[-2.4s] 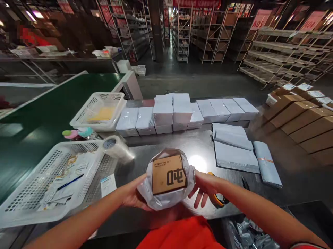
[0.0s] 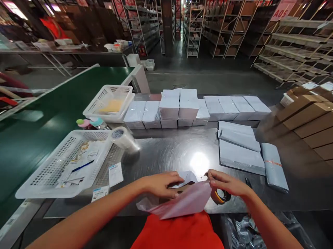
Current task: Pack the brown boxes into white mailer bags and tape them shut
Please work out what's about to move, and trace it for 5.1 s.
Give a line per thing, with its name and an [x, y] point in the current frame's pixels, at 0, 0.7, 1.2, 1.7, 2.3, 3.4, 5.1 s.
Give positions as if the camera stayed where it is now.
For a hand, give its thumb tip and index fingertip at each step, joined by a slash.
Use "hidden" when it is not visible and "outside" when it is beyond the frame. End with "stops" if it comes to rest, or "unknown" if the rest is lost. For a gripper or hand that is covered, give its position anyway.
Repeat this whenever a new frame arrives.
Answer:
white mailer bag: [177, 197] [180, 196] [180, 195] [174, 201] [167, 201] [170, 202] hidden
brown printed cardboard box: [182, 188] [179, 197] [182, 192] stops
left hand: [181, 198]/[187, 183] [166, 184]/[174, 175] [150, 177]/[158, 177] [143, 198]/[145, 198] [147, 192]/[142, 191] [148, 194]/[145, 198] unknown
right hand: [210, 182]/[215, 185] [204, 179]/[195, 178] [205, 184]/[202, 187] [158, 182]/[157, 188] [135, 200]/[142, 197] [142, 195]/[146, 197] [242, 217]/[238, 219]

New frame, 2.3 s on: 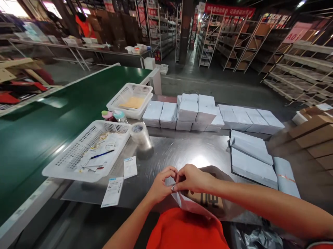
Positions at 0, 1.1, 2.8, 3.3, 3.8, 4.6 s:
white mailer bag: [206, 195] [207, 197] hidden hidden [193, 197] [211, 193]
brown printed cardboard box: [206, 199] [206, 199] [206, 199] [206, 199] [206, 199] [203, 180]
left hand: [182, 185]/[174, 184] [183, 187]/[177, 191] unknown
right hand: [172, 191]/[179, 189] [178, 187]/[183, 189] [257, 229]/[251, 230] outside [272, 241]/outside [245, 199]/[243, 204]

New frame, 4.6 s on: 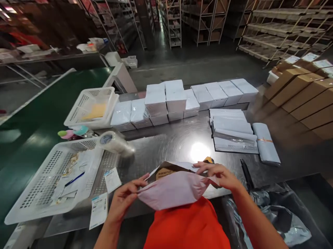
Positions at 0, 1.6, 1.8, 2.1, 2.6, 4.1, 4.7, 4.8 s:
white mailer bag: [174, 187] [176, 190] [177, 190] [177, 182] [176, 158] [178, 160] [184, 157] [182, 155]
yellow and black tape dispenser: [209, 162] [209, 162] [209, 162] [209, 162] [220, 164] [212, 138] [217, 141] [214, 143]
right hand: [206, 182]/[209, 187] [190, 173]/[195, 182] [200, 175]/[202, 176] [184, 200]/[192, 172] [210, 175]/[212, 166] [201, 149]/[197, 147] [200, 153]/[195, 151] [200, 152]/[195, 151]

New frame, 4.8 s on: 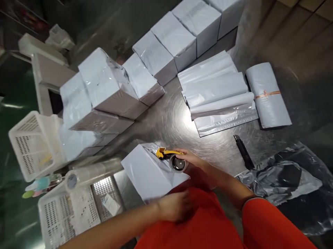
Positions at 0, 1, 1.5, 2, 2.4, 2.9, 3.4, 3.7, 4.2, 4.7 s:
white mailer bag: [151, 173] [149, 181] [151, 181] [138, 200] [145, 197] [155, 194] [158, 193] [158, 193] [132, 207] outside
yellow and black tape dispenser: [174, 159] [195, 203] [175, 203] [153, 182] [172, 175] [208, 224] [196, 219] [198, 231] [198, 212] [131, 217]
left hand: [185, 201]/[182, 201] [164, 152]/[162, 150] [148, 151]/[148, 152] [162, 219]/[166, 210] [172, 200]/[174, 192] [167, 166]/[170, 160] [166, 165]/[168, 162] [169, 165]/[162, 155] [110, 193]/[116, 187] outside/[76, 241]
right hand: [175, 156]/[171, 151] [203, 197]/[197, 181] [179, 199]/[180, 185] [153, 171]/[152, 165] [171, 165]/[167, 161] [211, 223]/[206, 202] [194, 210]/[186, 197] [197, 230]/[188, 214] [204, 206]/[202, 189] [142, 202]/[142, 189]

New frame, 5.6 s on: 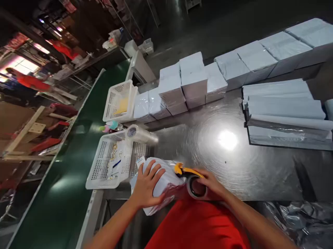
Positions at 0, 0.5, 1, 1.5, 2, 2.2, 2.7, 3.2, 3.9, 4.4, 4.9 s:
white mailer bag: [159, 185] [167, 181] [173, 181] [180, 181] [178, 185] [182, 185] [186, 179] [186, 182] [189, 179] [191, 182] [187, 181]
yellow and black tape dispenser: [193, 181] [204, 187] [204, 179] [217, 198] [218, 204] [220, 192] [228, 204] [220, 206] [219, 202] [231, 235] [212, 216]
left hand: [163, 191]/[165, 170] [175, 176]/[155, 161] unknown
right hand: [199, 179]/[191, 170] [206, 182]/[201, 175] [207, 176]/[200, 169] [228, 201]/[220, 186] [225, 206]/[218, 189] [225, 190]/[219, 178] [234, 206]/[227, 189] [227, 208]/[220, 192] [227, 201]/[220, 187] [237, 242]/[230, 215] [214, 217]/[205, 200]

